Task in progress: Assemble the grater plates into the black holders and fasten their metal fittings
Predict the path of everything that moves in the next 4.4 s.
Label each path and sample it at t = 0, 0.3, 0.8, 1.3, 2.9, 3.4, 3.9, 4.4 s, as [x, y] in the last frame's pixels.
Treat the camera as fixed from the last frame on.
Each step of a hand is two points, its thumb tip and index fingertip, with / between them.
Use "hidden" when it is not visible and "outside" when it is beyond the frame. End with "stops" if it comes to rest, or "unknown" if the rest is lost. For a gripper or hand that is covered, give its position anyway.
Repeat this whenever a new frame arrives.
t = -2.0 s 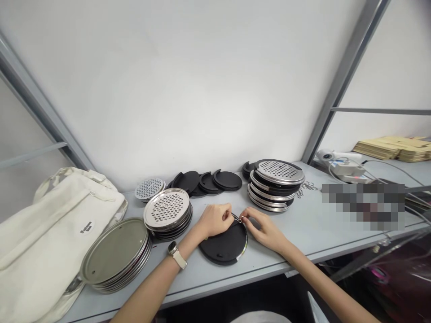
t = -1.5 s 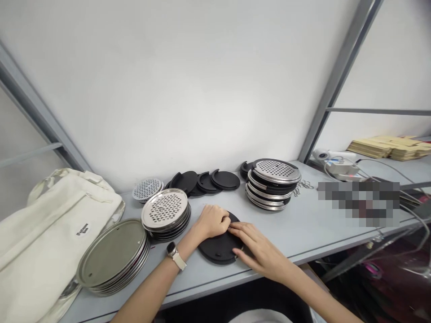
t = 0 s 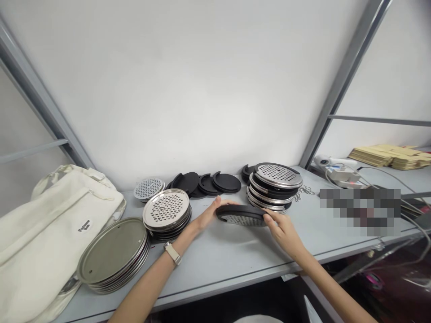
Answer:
black holder with steel grater plate: [242, 215] [245, 215] [246, 217] [286, 205] hidden [282, 167] stops
left hand: [220, 193]/[240, 206] [240, 219]/[237, 212] [240, 216]/[240, 207] [226, 197]/[237, 211] [234, 210]/[239, 225] [236, 212]/[239, 227] [236, 214]/[239, 228] [238, 216]/[239, 228]
right hand: [262, 212]/[256, 217] [260, 219]/[257, 219] [257, 221]/[257, 212] [300, 193]/[293, 196] unknown

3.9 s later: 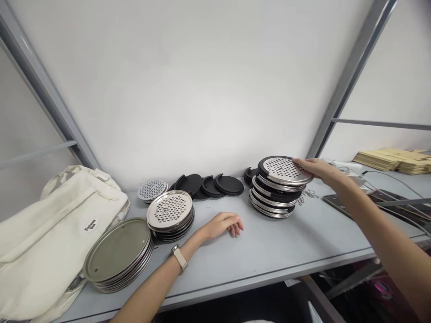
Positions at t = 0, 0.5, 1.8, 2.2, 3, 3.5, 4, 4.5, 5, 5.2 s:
olive metal dish: [118, 249] [118, 249] [118, 249] [118, 249] [121, 246] [120, 246] [147, 229] [236, 239] [237, 232] [237, 232]
left hand: [240, 216]/[243, 230] [242, 218]/[243, 231] [242, 219]/[243, 231] [240, 226]/[237, 230] [134, 266]/[130, 267] [129, 259]/[128, 256] [144, 269]/[151, 258] [241, 267]/[240, 267] [202, 225]/[206, 216] [160, 190]/[162, 189]
right hand: [292, 161]/[297, 170] [289, 165]/[292, 172] [295, 163]/[298, 169] [291, 179]/[297, 167] [233, 219]/[225, 219] [234, 218]/[229, 221] [236, 212]/[228, 212] [244, 203]/[237, 200] [239, 211]/[231, 210] [238, 212]/[231, 214]

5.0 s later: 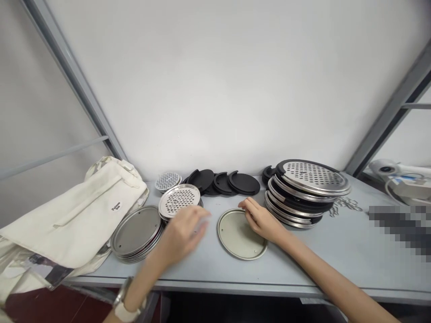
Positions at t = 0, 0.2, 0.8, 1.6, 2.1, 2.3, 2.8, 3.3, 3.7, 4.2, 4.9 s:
olive metal dish: [242, 234] [242, 234] [242, 234] [244, 235] [245, 232] [244, 229] [240, 233] [231, 230] stops
gray perforated grater disc: [168, 180] [168, 180] [167, 177] [233, 230] [246, 235] [245, 231] [241, 234] [233, 231] stops
left hand: [203, 222]/[208, 214] [170, 183]/[172, 182] [167, 187]/[164, 180] [219, 237]/[219, 234] [231, 246]/[234, 239] [230, 243]/[233, 235] [231, 255]/[225, 237] [231, 258]/[220, 239] [231, 258]/[222, 237] [213, 218]/[216, 222] [216, 229]/[221, 230]
right hand: [248, 212]/[240, 211] [247, 214]/[239, 214] [247, 214]/[240, 216] [255, 201]/[249, 198] [246, 208]/[242, 208] [244, 209]/[241, 210] [236, 212]/[235, 214] [227, 210]/[226, 214] [229, 213]/[227, 217] stops

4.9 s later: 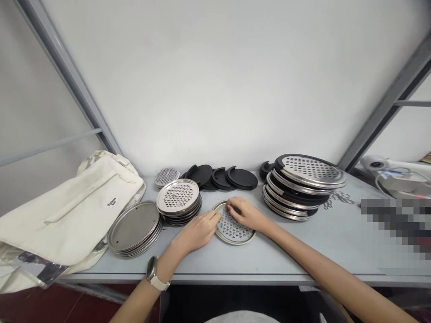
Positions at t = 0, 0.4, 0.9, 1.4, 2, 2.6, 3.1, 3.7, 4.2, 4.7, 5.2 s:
olive metal dish: [234, 223] [233, 222] [234, 222] [234, 222] [233, 221] [232, 216] [234, 218] [235, 217] [234, 218] [235, 227] [233, 233]
gray perforated grater disc: [235, 224] [234, 223] [234, 223] [234, 223] [233, 221] [232, 216] [234, 218] [235, 218] [234, 219] [235, 230] [234, 234]
left hand: [215, 223]/[220, 224] [215, 225]/[223, 223] [216, 225]/[223, 223] [220, 226]/[224, 222] [227, 239]/[228, 230] [208, 221]/[216, 226] [206, 221]/[219, 220] [216, 224]/[221, 226] [215, 226]/[220, 231] [210, 221]/[217, 223] [211, 219]/[214, 223]
right hand: [230, 207]/[228, 212] [233, 201]/[230, 204] [229, 208]/[230, 203] [231, 205]/[231, 203] [234, 201]/[234, 202] [243, 196]/[245, 203] [231, 207]/[231, 205] [226, 217]/[228, 208] [227, 215]/[228, 208] [227, 218]/[221, 219] [225, 221]/[217, 220]

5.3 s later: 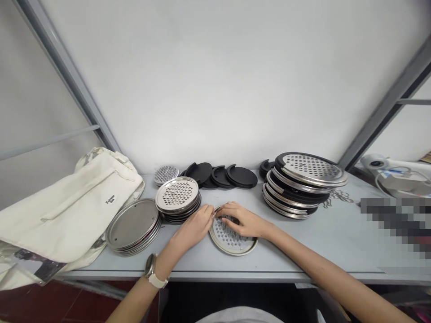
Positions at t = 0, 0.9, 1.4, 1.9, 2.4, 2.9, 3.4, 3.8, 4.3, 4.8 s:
olive metal dish: [233, 231] [236, 236] [236, 236] [237, 238] [236, 240] [235, 240] [232, 236] stops
gray perforated grater disc: [233, 231] [236, 237] [236, 237] [237, 238] [236, 241] [235, 241] [232, 238] stops
left hand: [211, 217]/[214, 220] [214, 215]/[216, 216] [215, 212]/[217, 213] [216, 214]/[217, 213] [216, 214]/[216, 214] [215, 215]/[215, 213] [214, 212]/[214, 212] [214, 212]/[214, 211] [214, 212]/[211, 211] [213, 212]/[210, 211]
right hand: [225, 220]/[216, 220] [225, 215]/[221, 215] [223, 209]/[228, 214] stops

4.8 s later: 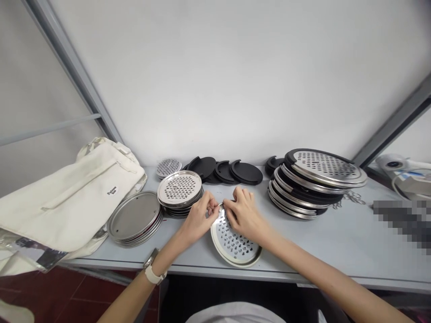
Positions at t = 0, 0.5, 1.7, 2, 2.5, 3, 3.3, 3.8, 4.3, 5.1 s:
gray perforated grater disc: [236, 235] [237, 233] [236, 227] [235, 228] [234, 227] [234, 227] [237, 227] stops
left hand: [217, 208]/[214, 207] [220, 214]/[216, 205] [219, 210]/[219, 208] [223, 218]/[219, 208] [221, 217]/[219, 204] [221, 214]/[218, 204] [218, 211]/[220, 208] [218, 208]/[224, 211] [189, 207]/[188, 198] [184, 202]/[187, 201]
right hand: [228, 207]/[230, 213] [228, 205]/[229, 210] [230, 209]/[229, 200] [231, 209]/[229, 204] [230, 212]/[228, 204] [230, 209]/[229, 206] [232, 209]/[231, 203] [238, 190]/[238, 197] [247, 181]/[246, 200] [244, 185]/[247, 201]

